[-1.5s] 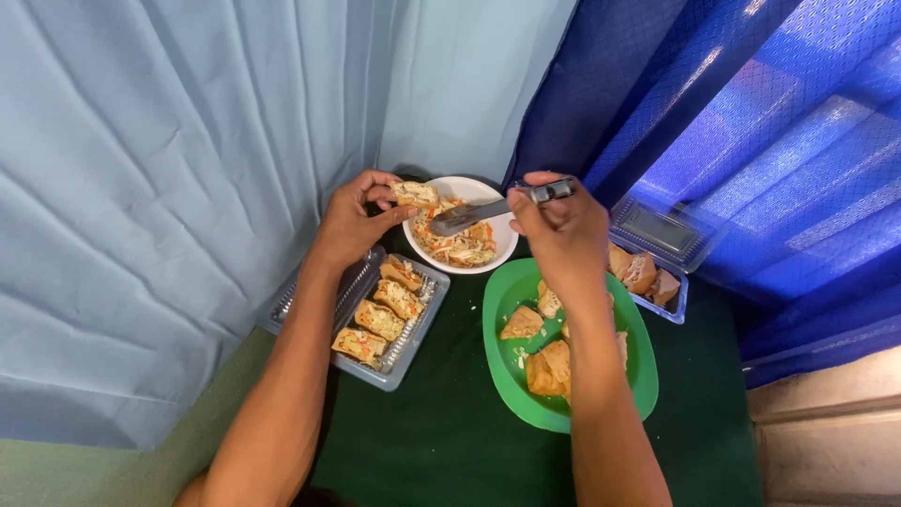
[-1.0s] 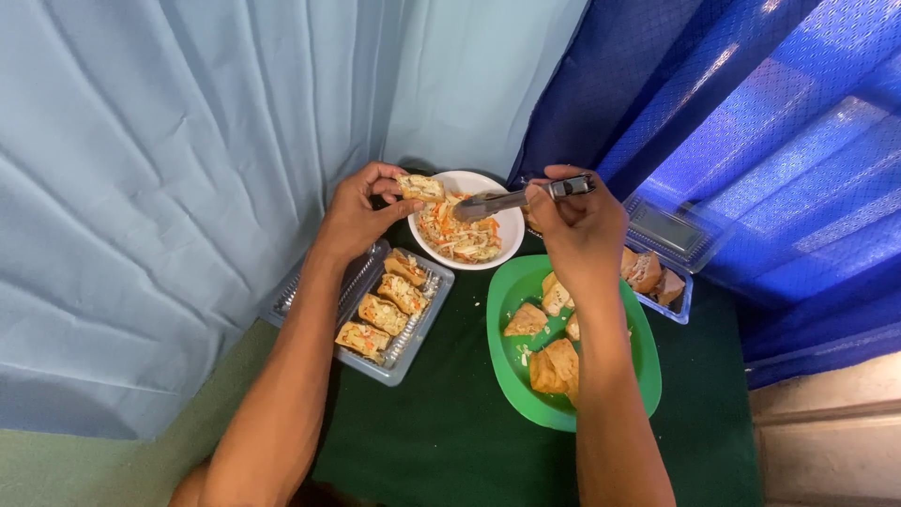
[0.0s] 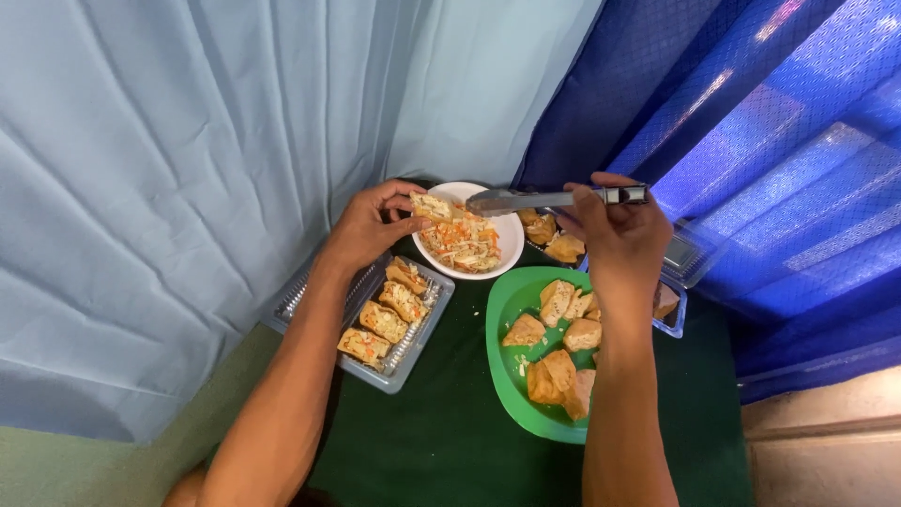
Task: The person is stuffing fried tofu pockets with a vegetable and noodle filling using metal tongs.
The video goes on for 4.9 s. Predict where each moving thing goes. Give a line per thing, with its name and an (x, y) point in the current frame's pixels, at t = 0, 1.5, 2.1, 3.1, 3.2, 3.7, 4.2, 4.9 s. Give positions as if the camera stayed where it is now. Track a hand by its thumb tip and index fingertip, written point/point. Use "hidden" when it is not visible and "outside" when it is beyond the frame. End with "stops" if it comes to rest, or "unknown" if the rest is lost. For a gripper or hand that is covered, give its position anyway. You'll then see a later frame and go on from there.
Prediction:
metal tongs: (555, 200) (530, 203) (549, 203) (534, 208) (544, 206) (523, 208) (559, 203) (534, 201)
right hand: (583, 190)/(593, 179) (554, 199)/(567, 178) (576, 196)/(588, 181) (550, 203)/(561, 188) (561, 201)/(573, 186) (535, 203)/(550, 188) (582, 196)/(595, 178) (563, 194)/(578, 177)

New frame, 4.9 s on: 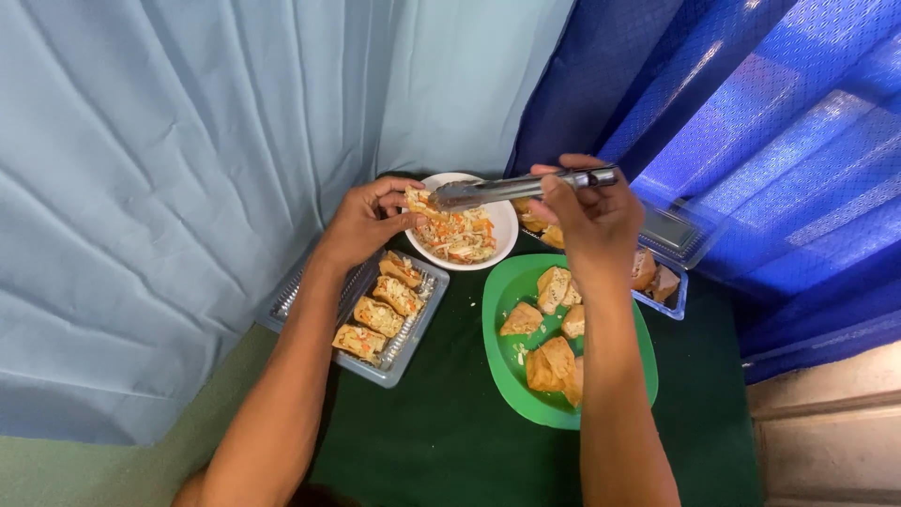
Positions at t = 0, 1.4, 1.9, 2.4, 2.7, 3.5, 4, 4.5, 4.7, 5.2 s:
metal tongs: (522, 187) (545, 180) (526, 180) (535, 187) (503, 202) (544, 178) (535, 182) (549, 179) (535, 187) (480, 211)
stuffed fried tofu pocket: (422, 204) (422, 199) (420, 199) (417, 195) (418, 195) (424, 198) (424, 201) (416, 191) stops
left hand: (424, 221)/(422, 188) (422, 218)/(418, 185) (423, 218)/(417, 184) (417, 213)/(410, 182) (419, 214)/(412, 183) (424, 216)/(418, 183) (426, 219)/(422, 186) (417, 207)/(408, 183) (415, 210)/(403, 184) (418, 207)/(409, 181)
right hand: (550, 178)/(566, 160) (575, 175)/(590, 153) (556, 170)/(572, 152) (558, 178)/(575, 163) (518, 193)/(535, 175) (590, 168)/(603, 156) (572, 171)/(587, 159) (587, 167)/(600, 158) (547, 177)/(572, 163) (482, 209)/(499, 189)

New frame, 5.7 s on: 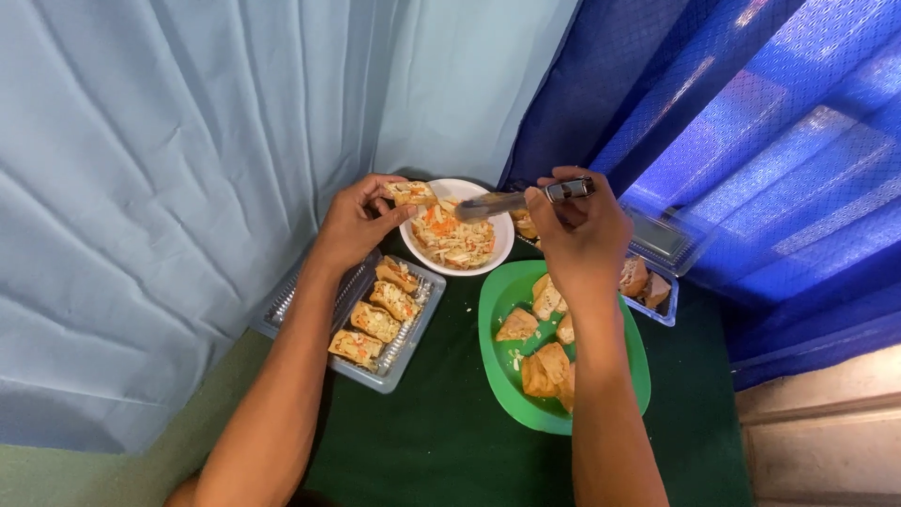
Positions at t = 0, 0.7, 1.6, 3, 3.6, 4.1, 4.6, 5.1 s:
metal tongs: (520, 200) (522, 201) (544, 191) (498, 191) (500, 191) (493, 189) (493, 191) (486, 191)
left hand: (413, 210)/(405, 186) (413, 211)/(404, 187) (412, 219)/(409, 191) (415, 222)/(411, 198) (411, 218)/(407, 201) (416, 228)/(412, 203) (411, 222)/(411, 199) (424, 233)/(411, 187)
right hand: (534, 193)/(554, 174) (534, 190)/(552, 175) (562, 183)/(581, 167) (524, 190)/(543, 167) (526, 186)/(544, 167) (514, 185)/(537, 170) (510, 186)/(532, 172) (499, 191)/(522, 174)

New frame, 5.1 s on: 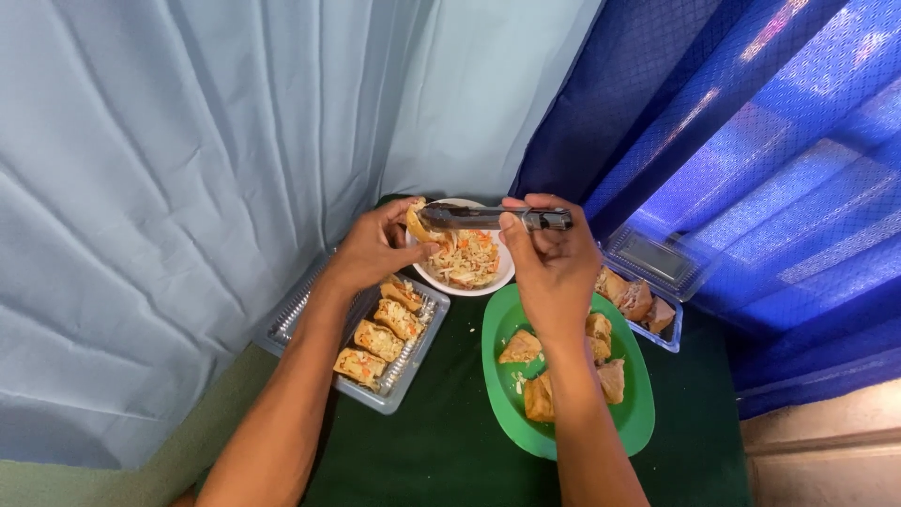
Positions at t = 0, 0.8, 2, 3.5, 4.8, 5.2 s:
metal tongs: (494, 218) (541, 211) (542, 218) (539, 224) (519, 214) (506, 216)
right hand: (508, 219)/(531, 202) (561, 207)/(586, 192) (568, 210)/(589, 197) (559, 214)/(575, 201) (546, 206)/(569, 193) (526, 211)/(550, 196)

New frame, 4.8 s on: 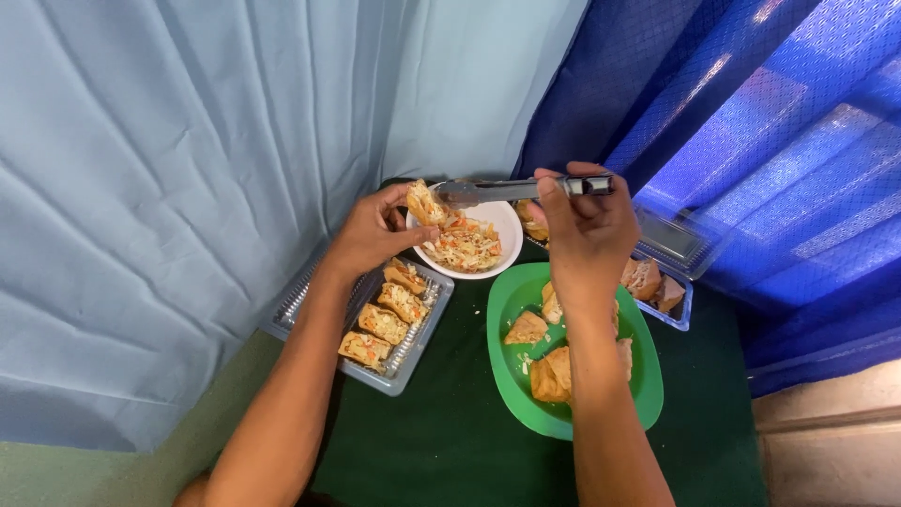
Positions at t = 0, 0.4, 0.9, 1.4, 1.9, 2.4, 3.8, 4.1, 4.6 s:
metal tongs: (521, 190) (508, 193) (542, 198) (532, 202) (523, 207) (527, 186) (536, 203) (541, 187) (541, 188)
right hand: (548, 181)/(572, 167) (527, 187)/(553, 171) (567, 185)/(592, 170) (548, 194)/(568, 179) (534, 198)/(550, 181) (558, 177)/(582, 163) (559, 191)/(578, 176) (573, 177)/(597, 161) (571, 178)/(597, 164)

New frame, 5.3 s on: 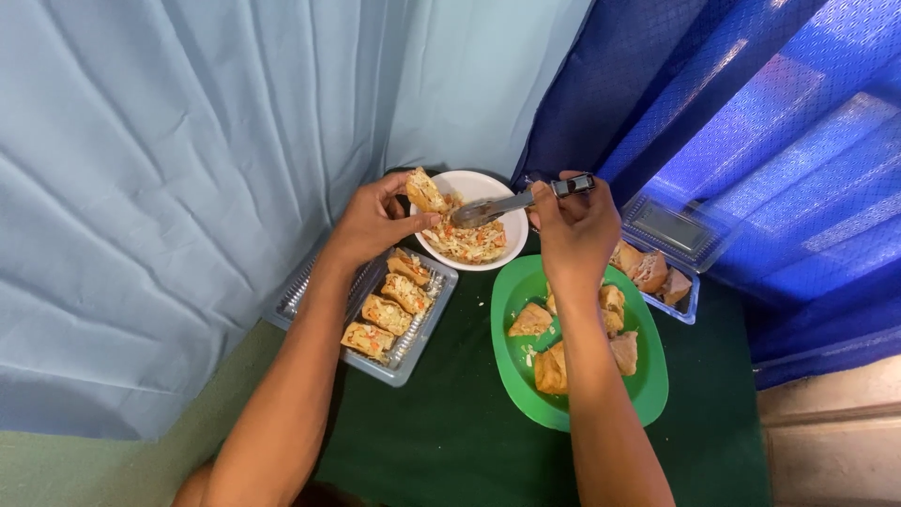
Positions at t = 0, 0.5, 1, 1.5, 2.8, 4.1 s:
metal tongs: (520, 200) (516, 202) (558, 180) (522, 180) (544, 193) (522, 184)
right hand: (543, 187)/(563, 179) (543, 190)/(563, 183) (574, 175)/(598, 164) (550, 173)/(580, 160) (571, 177)/(596, 165) (549, 173)/(579, 160)

